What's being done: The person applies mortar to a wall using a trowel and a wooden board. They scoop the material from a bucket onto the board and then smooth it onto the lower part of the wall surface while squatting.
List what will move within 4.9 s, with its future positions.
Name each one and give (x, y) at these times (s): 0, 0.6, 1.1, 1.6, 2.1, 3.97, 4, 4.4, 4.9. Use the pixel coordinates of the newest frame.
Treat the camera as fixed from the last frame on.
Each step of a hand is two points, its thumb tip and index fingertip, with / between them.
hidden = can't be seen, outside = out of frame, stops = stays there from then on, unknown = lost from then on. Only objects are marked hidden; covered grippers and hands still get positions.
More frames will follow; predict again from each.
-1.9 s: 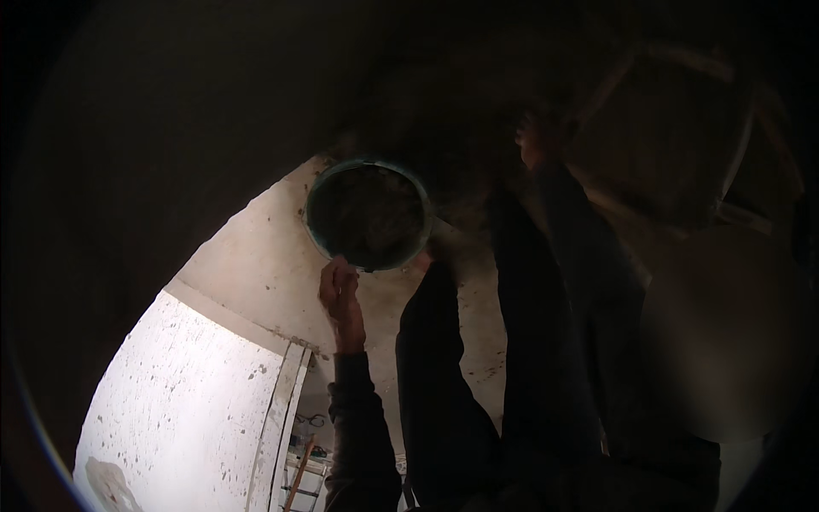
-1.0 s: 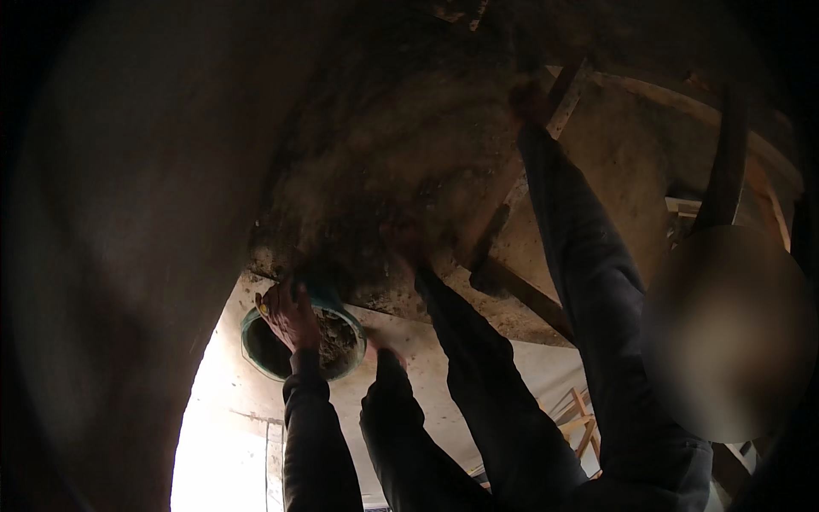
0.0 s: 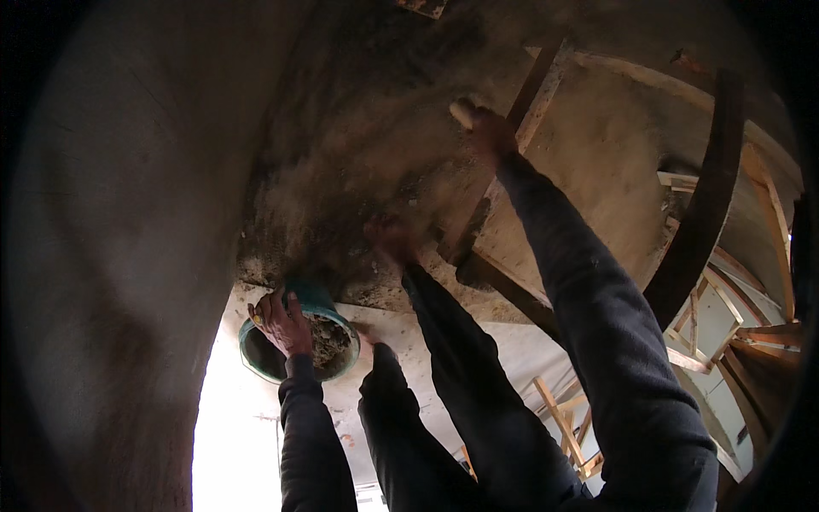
metal trowel with wooden handle: (453, 100) (508, 65) (445, 103) (460, 33) (493, 28) (440, 102) (449, 102) (408, 150) (454, 134)
right hand: (472, 121)/(465, 101) (485, 89)/(496, 81) (443, 127)/(450, 107) (465, 69)/(472, 47) (483, 54)/(489, 37) (452, 143)/(458, 125) (456, 142)/(463, 125) (423, 182)/(430, 161) (429, 174)/(439, 169)

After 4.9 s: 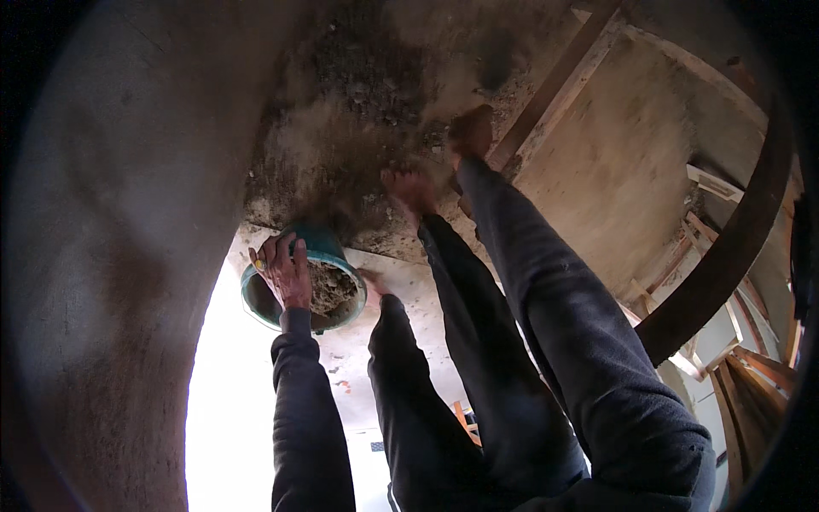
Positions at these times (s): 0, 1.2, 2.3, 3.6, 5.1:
metal trowel with wooden handle: (489, 84) outside outside outside (476, 55)
left hand: (301, 242)/(293, 236) (305, 243)/(295, 237) (306, 242)/(296, 233) outside (425, 71)/(419, 73)
right hand: (457, 121)/(468, 118) (502, 16)/outside outside outside (474, 135)/(492, 93)

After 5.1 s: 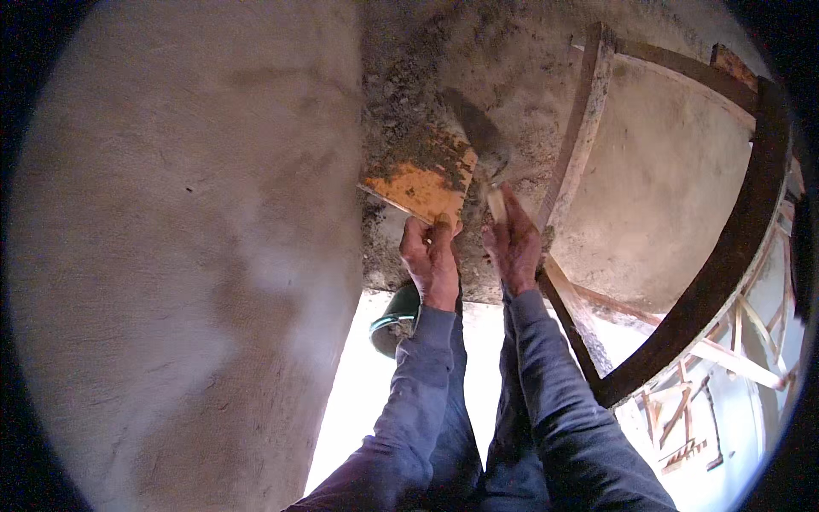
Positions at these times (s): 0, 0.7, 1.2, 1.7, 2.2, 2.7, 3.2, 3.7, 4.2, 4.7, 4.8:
metal trowel with wooden handle: (490, 159) (476, 173) (470, 183) (523, 96) (541, 33) (503, 63) (481, 58) (486, 8) (457, 34) (453, 45) (450, 23)
orange mortar-stained wooden board: (422, 175) (430, 192) (427, 193) (435, 224) (421, 245) (423, 244) (423, 246) (422, 249) (424, 251) (422, 258) (424, 258)
left hand: (442, 215)/(441, 214) (454, 229)/(452, 223) (445, 234)/(436, 220) (443, 286)/(438, 271) (430, 317)/(415, 295) stops
right hand: (503, 226)/(509, 190) (504, 217)/(495, 187) (500, 236)/(495, 208) (519, 135)/(533, 120) (545, 68)/(553, 48) (526, 100)/(524, 74) (513, 96)/(501, 71) (508, 51)/(503, 24) (500, 70)/(472, 42) (492, 76)/(469, 48) (483, 55)/(462, 27)

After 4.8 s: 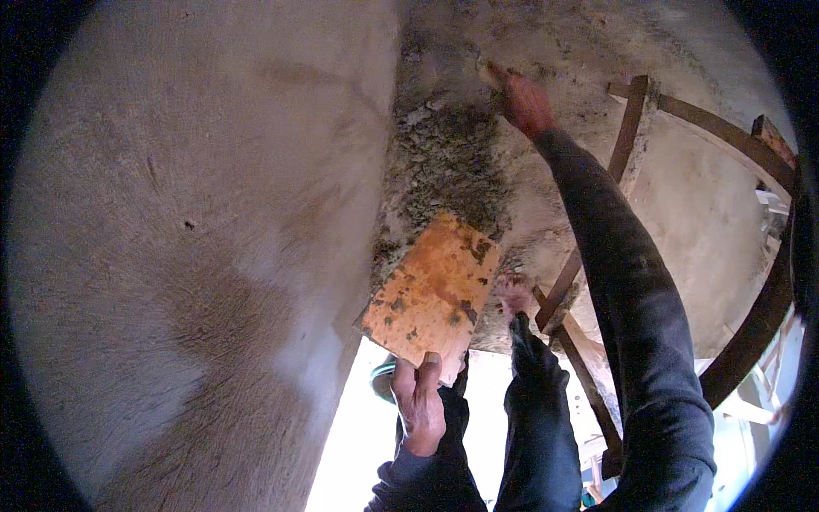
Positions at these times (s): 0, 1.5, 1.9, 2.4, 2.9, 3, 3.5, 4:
metal trowel with wooden handle: (476, 59) (467, 111) (533, 39) (489, 152) (534, 118) (543, 113) (515, 142) (506, 141)
left hand: (433, 356)/(425, 333) (432, 356)/(426, 335) (429, 358)/(432, 349) (431, 357)/(426, 334) stops
right hand: (506, 94)/(487, 64) (504, 133)/(482, 108) (546, 82)/(542, 55) (524, 184)/(499, 159) (549, 166)/(542, 134) (553, 164)/(549, 134) (534, 187)/(522, 155) (538, 194)/(522, 157)

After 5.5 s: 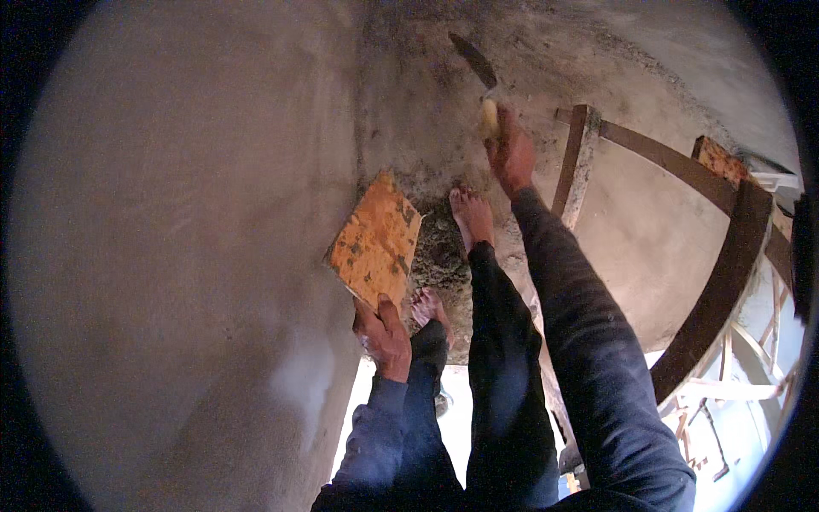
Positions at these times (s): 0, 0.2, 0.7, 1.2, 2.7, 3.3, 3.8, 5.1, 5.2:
metal trowel with wooden handle: (488, 84) (492, 50) (458, 41) (431, 2) (454, 75) (467, 77) (452, 156) (461, 94) (472, 60)
orange mortar-stained wooden board: (375, 243) (380, 246) (386, 249) (389, 252) stops
right hand: (488, 139)/(500, 109) (498, 99)/(504, 69) (472, 97)/(470, 60) (450, 41)/(443, 13) (485, 125)/(469, 90) (496, 121)/(480, 91) (499, 177)/(483, 152) (498, 119)/(488, 92) (499, 105)/(490, 76)

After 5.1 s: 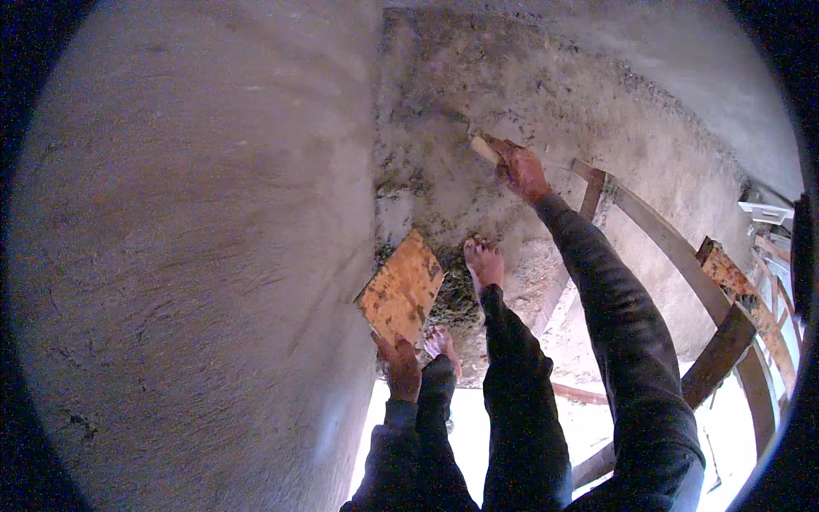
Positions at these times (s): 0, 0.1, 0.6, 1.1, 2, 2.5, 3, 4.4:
metal trowel with wooden handle: (467, 128) (478, 94) (462, 71) (436, 72) (456, 209) (451, 227) (484, 166) (471, 182)
orange mortar-stained wooden board: (401, 291) (405, 291) (402, 290) (395, 293) (408, 307) (404, 354) (413, 368) (409, 369)
left hand: (400, 334)/(374, 323) (401, 334)/(377, 323) (399, 336)/(377, 329) (396, 338)/(383, 328) (406, 354)/(383, 338) (403, 400)/(382, 378) (408, 412)/(386, 391) (404, 410)/(381, 391)
right hand: (504, 154)/(494, 126) (506, 141)/(497, 112) (492, 104)/(482, 73) (479, 105)/(466, 80) (500, 231)/(481, 209) (482, 247)/(467, 222) (501, 217)/(496, 187) (491, 225)/(484, 197)

